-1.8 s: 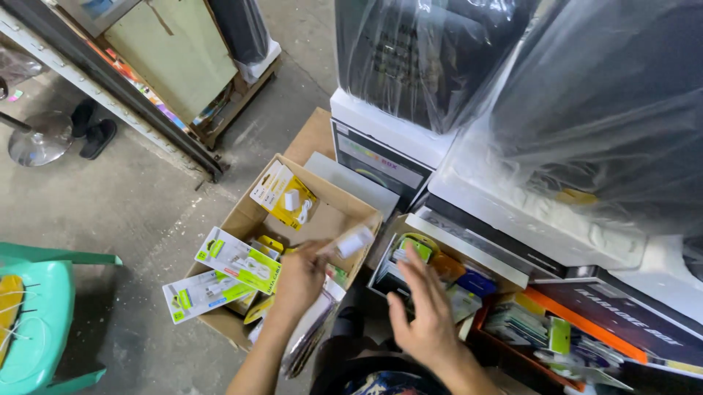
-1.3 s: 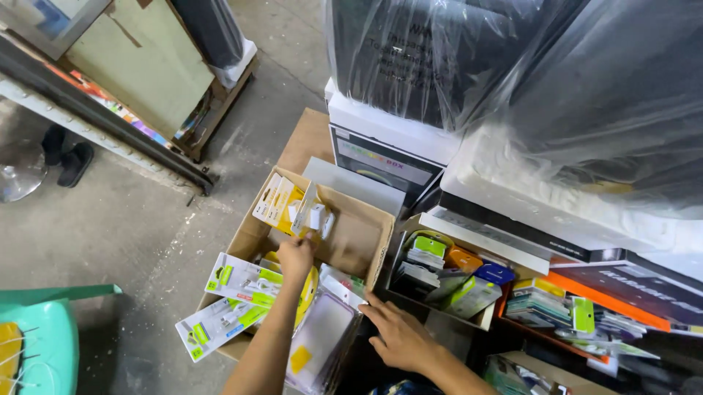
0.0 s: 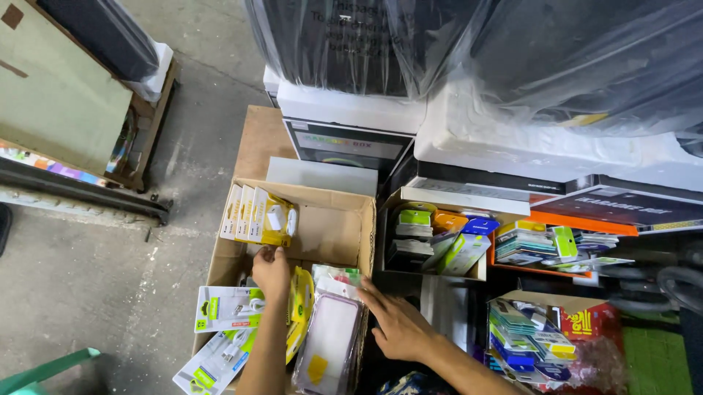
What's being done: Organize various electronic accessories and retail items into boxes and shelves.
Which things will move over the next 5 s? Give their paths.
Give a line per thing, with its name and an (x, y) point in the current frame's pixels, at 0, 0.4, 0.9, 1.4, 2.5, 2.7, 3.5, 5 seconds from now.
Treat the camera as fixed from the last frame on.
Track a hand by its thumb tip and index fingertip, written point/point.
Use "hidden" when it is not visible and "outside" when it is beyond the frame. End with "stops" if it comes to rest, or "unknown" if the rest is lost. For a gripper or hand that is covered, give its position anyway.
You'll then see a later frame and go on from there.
bundle of bagged phone cases: (330, 335) (330, 335) (319, 335) (312, 330) (317, 335) (316, 339) (321, 343) (342, 345)
left hand: (278, 247)/(267, 247) (294, 263)/(281, 252) (356, 278)/(345, 259) (355, 283)/(350, 259) (352, 283)/(345, 256) (350, 283)/(344, 256) stops
right hand: (375, 332)/(359, 287) (390, 301)/(385, 272) (416, 287)/(413, 274) (434, 305)/(432, 293) (564, 263)/(562, 258) (580, 253)/(571, 252) (593, 246)/(590, 236) (578, 267)/(593, 235)

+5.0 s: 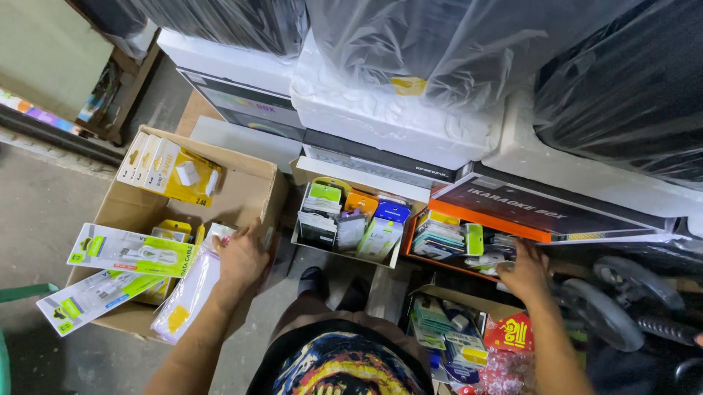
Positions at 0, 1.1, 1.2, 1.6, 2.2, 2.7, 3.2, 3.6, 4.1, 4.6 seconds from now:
blue charger and cable blister pack: hidden hidden hidden hidden (512, 261) (506, 263) (513, 266) (522, 271) (534, 272) (464, 266)
bundle of bagged phone cases: (193, 287) (275, 253) stops
left hand: (259, 247)/(256, 218) (348, 245)/(347, 220) (392, 261)/(397, 242) (501, 267)/(495, 249) (513, 277)/(505, 241) (508, 272)/(485, 238) (508, 278)/(495, 261) (499, 268)/(494, 267) (517, 268)/(505, 264) (429, 246)/(429, 252)
right hand: (496, 264)/(515, 234) (496, 262)/(522, 237) (502, 254)/(522, 242) (522, 248)/(543, 244) (524, 261)/(531, 250) (520, 257)/(525, 257) (522, 267)/(536, 261) (515, 281)/(542, 270) (509, 293)/(551, 292) (491, 300)/(489, 278)

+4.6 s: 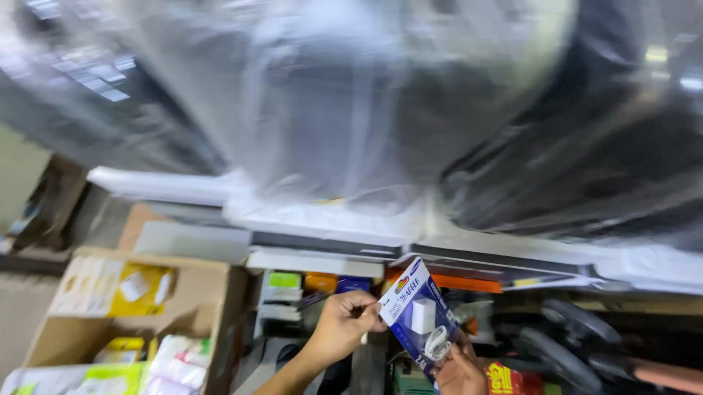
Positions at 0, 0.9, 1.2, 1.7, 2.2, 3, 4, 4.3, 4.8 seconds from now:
yellow charger blister pack: (137, 289) (137, 289) (125, 303) (136, 298) (145, 287) (147, 289) (143, 295) stops
stack of yellow charger packs: (86, 286) (86, 286) (69, 311) (87, 307) (98, 293) (97, 290) stops
blue charger and cable blister pack: (421, 318) outside outside outside (16, 331) (142, 290) (126, 291) (57, 284) (93, 277)
left hand: (379, 308)/(381, 314) outside outside outside (18, 356)/(21, 342) (133, 311)/(149, 307) (118, 323)/(144, 316) (63, 302)/(50, 292) (85, 289)/(91, 279)
right hand: (455, 347)/(451, 323) (195, 339)/(186, 309) (120, 329)/(93, 304) (134, 308)/(93, 300) (163, 304)/(119, 292) (143, 315)/(158, 268) (156, 312)/(158, 282) (159, 315)/(162, 280) (163, 302)/(164, 281)

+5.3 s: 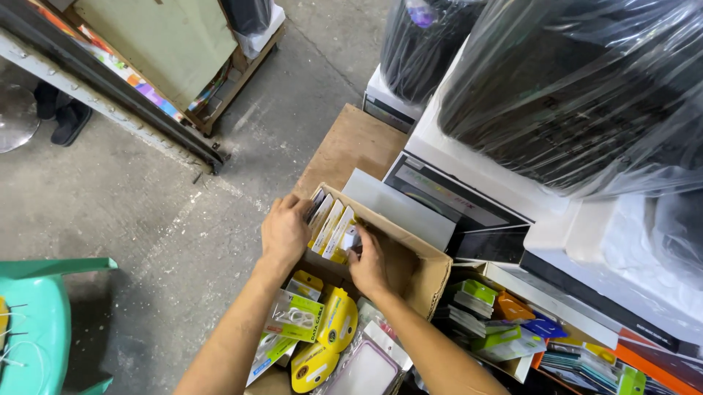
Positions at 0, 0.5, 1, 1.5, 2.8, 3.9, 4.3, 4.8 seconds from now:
bundle of bagged phone cases: (365, 362) (365, 362) (365, 362) (357, 364) (350, 364) (368, 370) (378, 358) (378, 358)
left hand: (302, 220)/(311, 208) (297, 215)/(295, 206) (313, 328)/(312, 312) (349, 380)/(330, 343) (388, 376)/(380, 321) (393, 392)/(391, 340) outside outside
right hand: (348, 253)/(357, 226) (367, 279)/(372, 254) (410, 345)/(407, 331) (412, 386)/(411, 369) outside outside outside outside

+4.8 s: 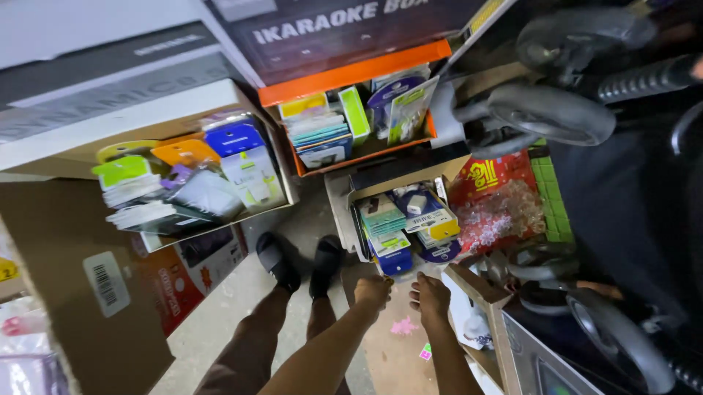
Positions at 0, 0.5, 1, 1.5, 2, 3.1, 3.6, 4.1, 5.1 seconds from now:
white and yellow charger pack: (404, 279) (407, 277) (415, 296) (422, 305) (331, 327) outside outside stops
left hand: (390, 281)/(390, 287) (397, 283)/(393, 280) (410, 311)/(412, 313) (392, 306)/(393, 308) (334, 306)/(334, 289) (88, 239)/(75, 213) (84, 244)/(68, 212) outside (403, 227)/(399, 209)
right hand: (419, 273)/(418, 276) (421, 276)/(419, 280) (437, 306)/(434, 308) (444, 325)/(442, 321) unknown

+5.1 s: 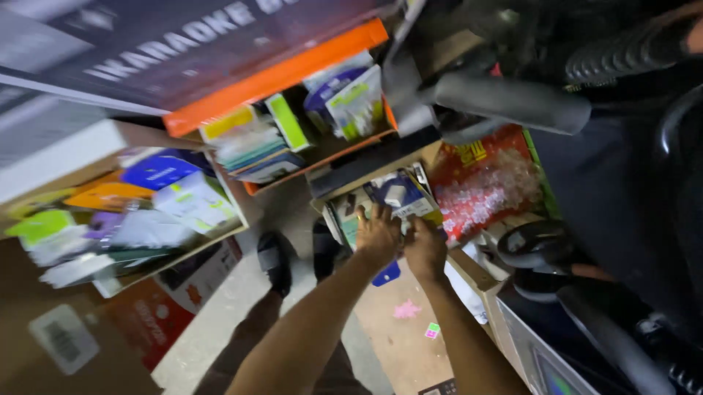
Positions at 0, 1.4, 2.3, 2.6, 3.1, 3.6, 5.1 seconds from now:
yellow charger blister pack: outside outside outside outside (33, 305) (52, 281) (61, 263)
blue Samsung charger pack: (409, 227) (102, 361) outside outside outside outside outside
left hand: (405, 249)/(398, 227) outside outside outside outside outside outside
right hand: (411, 231)/(412, 218) (153, 328)/(175, 311) outside outside outside outside outside

